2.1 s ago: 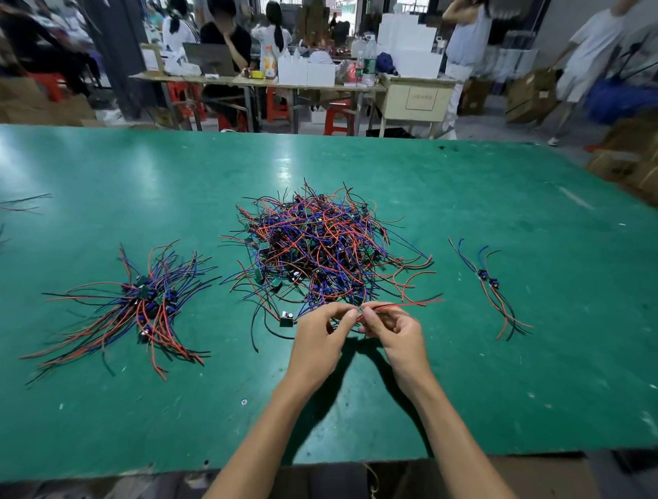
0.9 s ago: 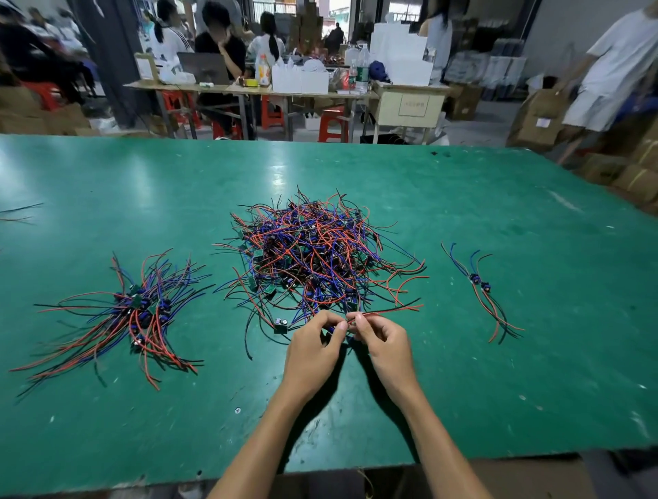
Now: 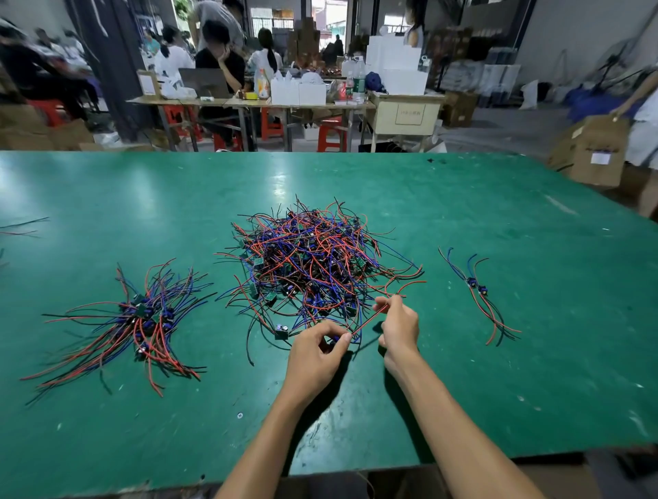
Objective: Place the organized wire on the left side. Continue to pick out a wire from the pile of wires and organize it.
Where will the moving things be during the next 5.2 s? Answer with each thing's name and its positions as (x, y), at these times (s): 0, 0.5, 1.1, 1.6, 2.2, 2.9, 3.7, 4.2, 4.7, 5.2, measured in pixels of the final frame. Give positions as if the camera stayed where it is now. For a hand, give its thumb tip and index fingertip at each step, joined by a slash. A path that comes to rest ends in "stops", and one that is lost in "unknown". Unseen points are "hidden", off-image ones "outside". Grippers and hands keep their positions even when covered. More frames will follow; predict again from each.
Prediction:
red and blue wire with small module: (339, 337) (346, 326) (356, 326) (364, 320) (373, 318) (391, 310) (403, 311) (425, 306) (437, 304) (469, 277)
left hand: (349, 334)/(350, 340) (347, 330)/(351, 332) (345, 327)/(352, 339) (348, 325)/(352, 340) (356, 330)/(354, 341) (337, 344)/(336, 362) (332, 335)/(331, 363) (307, 323)/(317, 345) (310, 327)/(319, 348) (314, 329)/(322, 351)
right hand: (391, 303)/(372, 304) (348, 317)/(341, 328) (364, 309)/(360, 312) (352, 324)/(372, 299) (359, 325)/(382, 299) (381, 318)/(402, 298) (391, 312)/(412, 300) (414, 310)/(419, 299) (431, 305)/(429, 295) (471, 280)/(462, 280)

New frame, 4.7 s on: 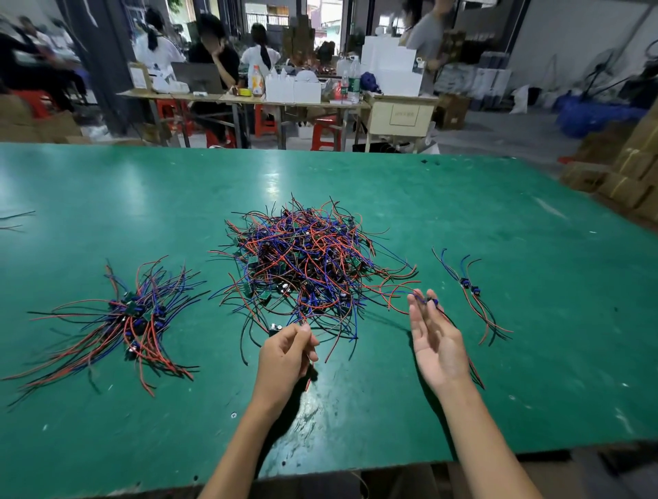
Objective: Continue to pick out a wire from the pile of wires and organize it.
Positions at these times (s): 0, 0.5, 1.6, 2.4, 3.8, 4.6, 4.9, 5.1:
red and blue wire with small module: (433, 303) (463, 277) (464, 281) (464, 281) hidden hidden hidden hidden
red and blue wire with square circuit board: (275, 330) (275, 330) (275, 330) (275, 330) (275, 330) (293, 326) (286, 313) (279, 295)
left hand: (306, 326)/(315, 347) (310, 328)/(318, 350) (311, 329)/(319, 349) (313, 327)/(321, 347) (167, 295)/(155, 296) (274, 300)/(274, 296) (282, 294)/(282, 293) (278, 289)/(279, 285)
right hand: (426, 304)/(424, 294) (464, 280)/(455, 280) (399, 286)/(401, 286) (396, 314)/(381, 315) (372, 313)/(360, 320) (322, 316)/(317, 322) (270, 320)/(272, 323) (297, 320)/(294, 331)

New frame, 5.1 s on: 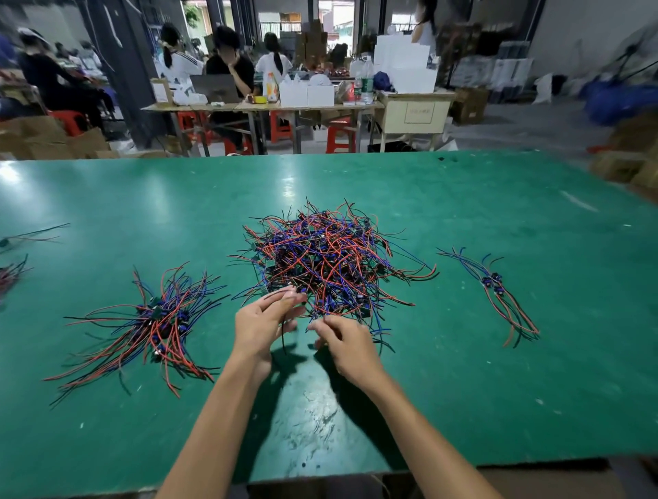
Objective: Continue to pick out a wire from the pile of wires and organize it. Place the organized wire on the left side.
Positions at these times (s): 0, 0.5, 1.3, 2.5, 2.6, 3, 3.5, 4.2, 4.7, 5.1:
red and blue wire with square circuit board: (296, 298) (320, 284) (356, 292) (186, 304) (194, 302) hidden hidden hidden hidden hidden
red and blue wire with small module: hidden hidden hidden hidden hidden (376, 318) (373, 323) (361, 318) (348, 324) (330, 315)
left hand: (295, 293)/(296, 288) (312, 300)/(314, 289) (328, 315)/(335, 311) (209, 317)/(199, 300) (224, 315)/(209, 297) (333, 317)/(342, 315) (376, 319)/(386, 323) (347, 317)/(355, 326) (341, 322)/(347, 323) (338, 325)/(327, 308)
right hand: (315, 323)/(313, 334) (345, 271)/(320, 306) (364, 280)/(354, 282) (368, 333)/(360, 322) (370, 330)/(362, 317) (384, 319)/(396, 307) (376, 330)/(385, 311) (364, 330)/(365, 306) (344, 330)/(349, 316) (365, 318)/(376, 302)

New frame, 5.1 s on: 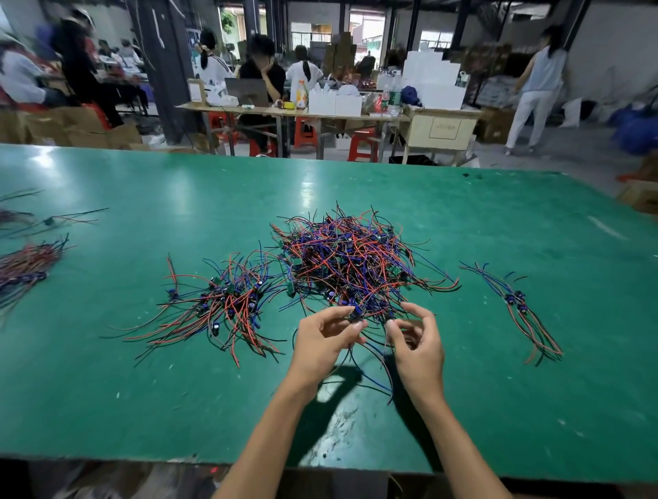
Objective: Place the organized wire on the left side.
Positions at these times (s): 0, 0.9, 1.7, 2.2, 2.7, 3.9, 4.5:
red and blue wire with small module: (357, 315) (339, 290) (224, 290) (230, 286) hidden hidden hidden
red and blue wire with green circuit board: hidden hidden hidden hidden hidden (395, 344) (346, 298)
left hand: (365, 324)/(355, 308) (348, 301)/(338, 282) (233, 312)/(232, 291) (254, 303)/(246, 292) (338, 309)/(344, 312) (275, 293)/(280, 292) (341, 310)/(348, 302)
right hand: (389, 322)/(402, 306) (379, 342)/(374, 332) (389, 332)/(387, 323) (392, 304)/(401, 299) (361, 302)/(375, 289) (411, 341)/(408, 329) (333, 307)/(328, 273)

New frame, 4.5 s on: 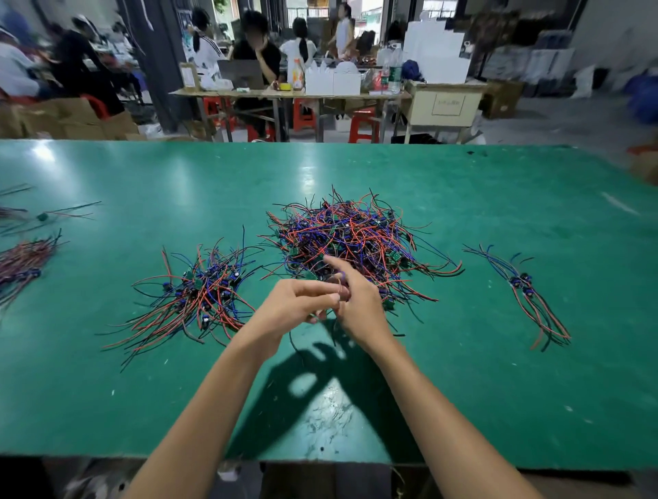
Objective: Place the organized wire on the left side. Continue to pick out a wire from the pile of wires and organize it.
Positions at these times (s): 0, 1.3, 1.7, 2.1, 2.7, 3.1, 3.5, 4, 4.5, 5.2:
red and blue wire with green circuit board: (342, 286) (357, 257) (357, 280) (361, 294) (364, 314) (365, 319) (363, 312) (358, 283) (357, 294) (370, 316)
left hand: (337, 299)/(344, 291) (347, 266)/(346, 247) (348, 290)/(354, 271) (361, 297)/(368, 290) (365, 316)/(374, 315) (367, 317)/(373, 330) (364, 315)/(369, 328) (351, 277)/(353, 275) (370, 306)/(358, 285) (370, 319)/(374, 318)
right hand: (329, 296)/(324, 261) (393, 244)/(398, 236) (371, 273)/(373, 259) (365, 289)/(367, 277) (372, 305)/(356, 307) (394, 280)/(377, 276) (403, 266)/(388, 261) (363, 302)/(367, 282) (369, 287)/(362, 301) (369, 309)/(373, 319)

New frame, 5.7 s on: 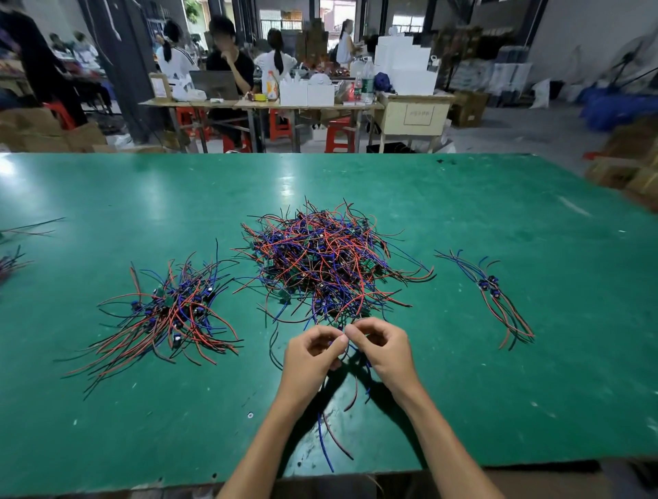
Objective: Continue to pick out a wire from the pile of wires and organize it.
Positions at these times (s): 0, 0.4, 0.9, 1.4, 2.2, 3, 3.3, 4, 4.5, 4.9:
red and blue wire with green circuit board: (343, 332) (344, 331) (340, 332) (336, 330) (341, 336) (364, 321) (368, 331) (382, 330) (380, 325) (377, 314)
left hand: (346, 339)/(346, 340) (343, 333)/(344, 336) (340, 335)/(348, 337) (338, 334)/(348, 338) (340, 335)/(346, 338) (313, 330)/(307, 314) (314, 335)/(309, 320) (303, 334)/(297, 325) (292, 329)/(290, 319) (293, 331)/(293, 322)
right hand: (345, 327)/(348, 331) (347, 328)/(350, 328) (343, 327)/(341, 323) (341, 320)/(327, 326) (373, 295)/(359, 295) (436, 307)/(424, 302) (376, 323)/(374, 316) (408, 308)/(410, 314) (407, 313)/(408, 314) (403, 307)/(404, 307)

